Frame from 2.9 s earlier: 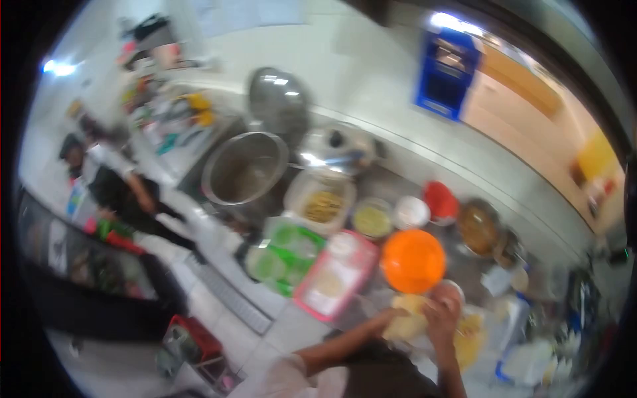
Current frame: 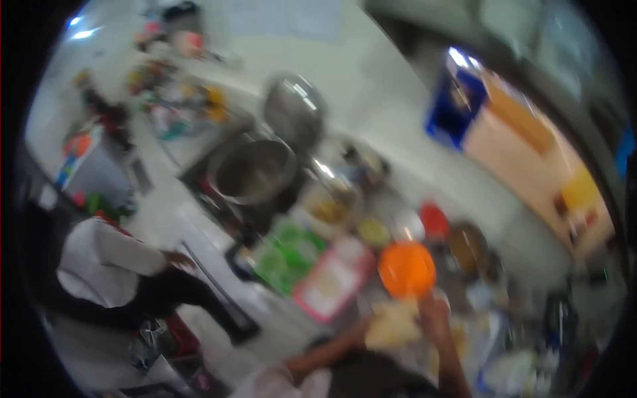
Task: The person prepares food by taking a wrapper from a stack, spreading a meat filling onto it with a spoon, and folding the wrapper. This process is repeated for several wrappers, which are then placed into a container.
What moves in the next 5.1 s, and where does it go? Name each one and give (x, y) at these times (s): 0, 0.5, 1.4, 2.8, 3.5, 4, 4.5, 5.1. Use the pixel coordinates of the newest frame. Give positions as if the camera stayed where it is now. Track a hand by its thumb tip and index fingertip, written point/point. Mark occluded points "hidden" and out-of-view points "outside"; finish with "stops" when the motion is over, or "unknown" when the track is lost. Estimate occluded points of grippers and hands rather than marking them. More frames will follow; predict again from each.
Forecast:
stack of yellow wrappers: (393, 325) (352, 328) (382, 327) (373, 313) (380, 315) (387, 318) (392, 319) (405, 321)
metal spoon: hidden (413, 322) (413, 322) (419, 316) (426, 318) (423, 316) (426, 326) (405, 327)
yellow wrapper: (395, 322) (421, 342) (452, 343) stops
yellow wrapper: hidden hidden hidden (374, 313) (380, 314) (386, 317) (393, 318) (407, 319)
left hand: (370, 298)/(385, 302) (342, 329)/(357, 318) (371, 324)/(385, 312) (360, 310)/(373, 299) (370, 313)/(386, 306) (377, 313)/(391, 311) (381, 311)/(398, 309) (395, 312)/(413, 306)
right hand: (415, 322)/(415, 310) (428, 339)/(427, 331) (438, 359)/(435, 354) (427, 324)/(430, 317) (434, 329)/(430, 328) (433, 336)/(430, 334) (440, 335)/(438, 331) (438, 343)/(437, 329)

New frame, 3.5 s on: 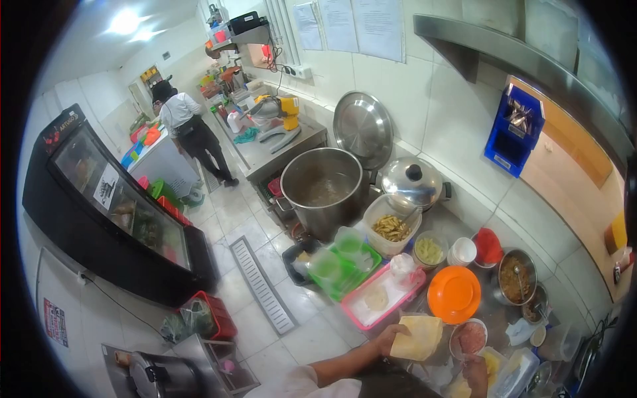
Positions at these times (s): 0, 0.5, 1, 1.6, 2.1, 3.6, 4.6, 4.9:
stack of yellow wrappers: (417, 337) (423, 341) (428, 343) (439, 346) (437, 343) (427, 339) stops
metal spoon: (462, 350) (460, 348) (463, 357) (446, 354) (442, 355) (456, 351) (447, 343) (441, 348)
yellow wrapper: (417, 336) (423, 340) (427, 343) (439, 346) (437, 342) (427, 339) (431, 339) (428, 344)
left hand: (408, 333)/(425, 329) (415, 335)/(429, 335) (419, 334)/(436, 335) (431, 336)/(450, 334) (432, 336)/(450, 332) (420, 333)/(435, 329) (425, 330)/(440, 330) (430, 333)/(438, 331)
right hand: (465, 361)/(461, 360) (461, 367)/(459, 365) (469, 368)/(467, 363) (464, 375)/(467, 360) (458, 368)/(459, 358) (465, 364)/(464, 358) (450, 363)/(455, 351) (445, 367)/(450, 354)

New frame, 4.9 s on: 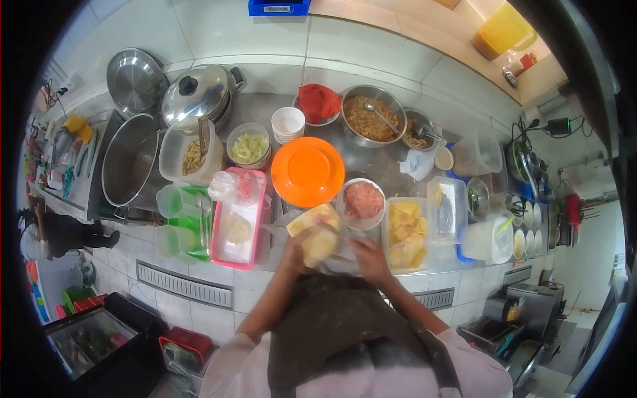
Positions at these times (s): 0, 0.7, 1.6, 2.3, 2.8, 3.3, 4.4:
stack of yellow wrappers: (316, 237) (311, 234) (326, 237) (316, 240) (292, 236) (303, 236) (322, 238)
metal spoon: (337, 233) (337, 224) (374, 219) (374, 219) (358, 211) (357, 222) (350, 227)
yellow wrapper: (318, 239) (313, 238) (323, 231) (402, 243) (410, 235) stops
yellow wrapper: hidden hidden hidden (316, 240) (292, 236) (303, 236) (323, 237)
left hand: (310, 229)/(318, 220) (298, 226)/(314, 217) (331, 240)/(333, 220) (305, 241)/(317, 219) (279, 246)/(289, 219) (292, 240)/(304, 224) (307, 236)/(327, 218)
right hand: (355, 251)/(348, 237) (355, 245)/(351, 234) (336, 239)/(338, 230) (393, 216)/(392, 205) (368, 230)/(368, 221) (369, 240)/(370, 236) (371, 245)/(361, 230)

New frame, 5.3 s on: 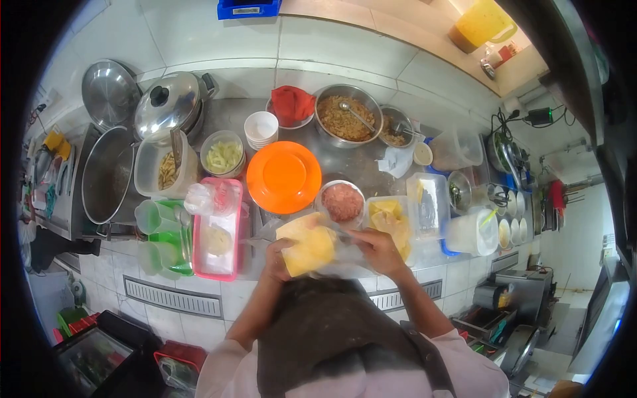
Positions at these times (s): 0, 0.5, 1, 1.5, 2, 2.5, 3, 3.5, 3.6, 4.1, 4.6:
stack of yellow wrappers: (307, 246) (308, 245) (304, 237) (293, 235) (314, 258) (356, 266) (351, 267) (323, 263) (320, 260) (325, 249) (316, 248)
metal spoon: (337, 229) (334, 229) (330, 238) (350, 234) (354, 217) stops
yellow wrapper: (308, 246) (310, 245) (305, 236) (293, 233) (312, 246) (353, 261) (357, 267) (396, 242) (398, 240) (395, 247) (395, 247)
yellow wrapper: hidden hidden hidden hidden hidden hidden hidden (303, 256) (302, 251) (310, 233) (309, 233)
left hand: (292, 241)/(311, 227) (292, 241)/(312, 230) (300, 235)/(304, 228) (291, 232)/(291, 223) (323, 254)/(319, 239) (348, 250)/(361, 245) (342, 257)/(351, 249) (312, 267)/(314, 246) (308, 271)/(312, 245) (327, 258)/(327, 231) (297, 248)/(311, 230)
right hand: (357, 244)/(348, 231) (353, 242)/(344, 232) (342, 253)/(338, 243) (357, 254)/(356, 236) (334, 252)/(333, 244) (358, 258)/(360, 255) (382, 284)/(382, 280) (408, 236)/(404, 225) (412, 231)/(408, 221) (334, 245)/(340, 238) (327, 254)/(329, 251)

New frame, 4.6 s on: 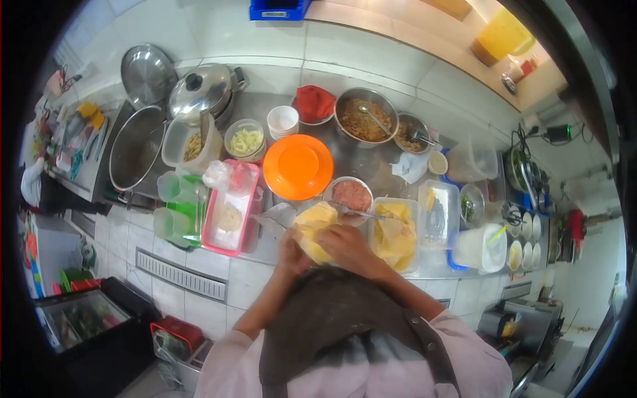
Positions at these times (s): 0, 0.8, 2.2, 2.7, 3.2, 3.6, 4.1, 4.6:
stack of yellow wrappers: (316, 234) (293, 260) (212, 255) (270, 245) (268, 241) (265, 237) (287, 228) (283, 214)
metal spoon: (358, 212) (358, 212) (358, 212) (358, 212) (373, 215) (348, 203) (337, 217) (344, 215)
yellow wrapper: (317, 225) (348, 223) (396, 234) stops
yellow wrapper: hidden hidden hidden hidden (268, 241) (263, 239) (286, 230) (282, 216)
left hand: (297, 230)/(314, 216) (283, 269)/(292, 243) (197, 256)/(213, 238) (250, 228)/(273, 217) (265, 247)/(272, 224) (242, 244)/(256, 217) (268, 233)/(279, 208) (271, 216)/(284, 198)
right hand: (323, 238)/(325, 236) (346, 223)/(337, 214) (213, 256)/(208, 247) (252, 277)/(244, 271) (323, 213)/(325, 195) (360, 223)/(357, 214) (343, 229)/(346, 223) (350, 229)/(347, 219)

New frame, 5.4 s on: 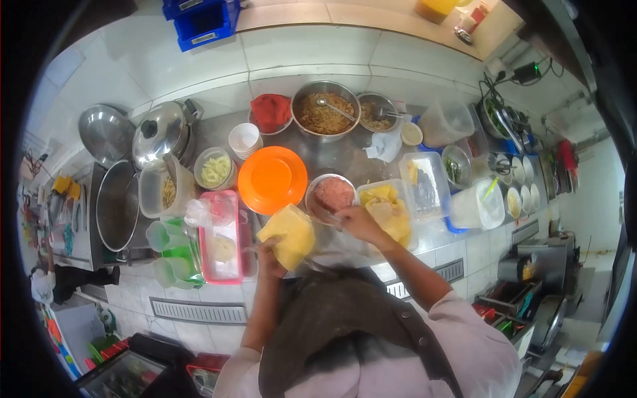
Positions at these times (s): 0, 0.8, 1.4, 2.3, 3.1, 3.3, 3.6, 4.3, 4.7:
stack of yellow wrappers: (288, 236) (310, 239) (280, 246) (296, 240) (301, 237) (302, 239) (300, 240) (308, 243) (323, 244)
metal spoon: (326, 208) (342, 221) (333, 212) (330, 217) (323, 221) (319, 233) (322, 232) (348, 212) (348, 212)
yellow wrapper: (288, 237) (310, 239) (280, 246) (296, 240) (304, 239) (305, 243) (303, 245) (311, 239) (324, 239)
left hand: (279, 238)/(288, 222) (297, 239)/(309, 216) (269, 250)/(277, 230) (283, 241)/(295, 222) (289, 238)/(302, 221) (290, 235)/(301, 221) (305, 235)/(302, 217) (318, 241)/(314, 223) (315, 232)/(329, 224)
right hand: (342, 221)/(338, 215) (370, 228)/(360, 221) (349, 220)/(348, 218) (349, 226)/(341, 218) (349, 231)/(341, 224) (348, 241)/(336, 236) (350, 242)/(340, 236) (324, 241)/(318, 232) (334, 244)/(330, 236)

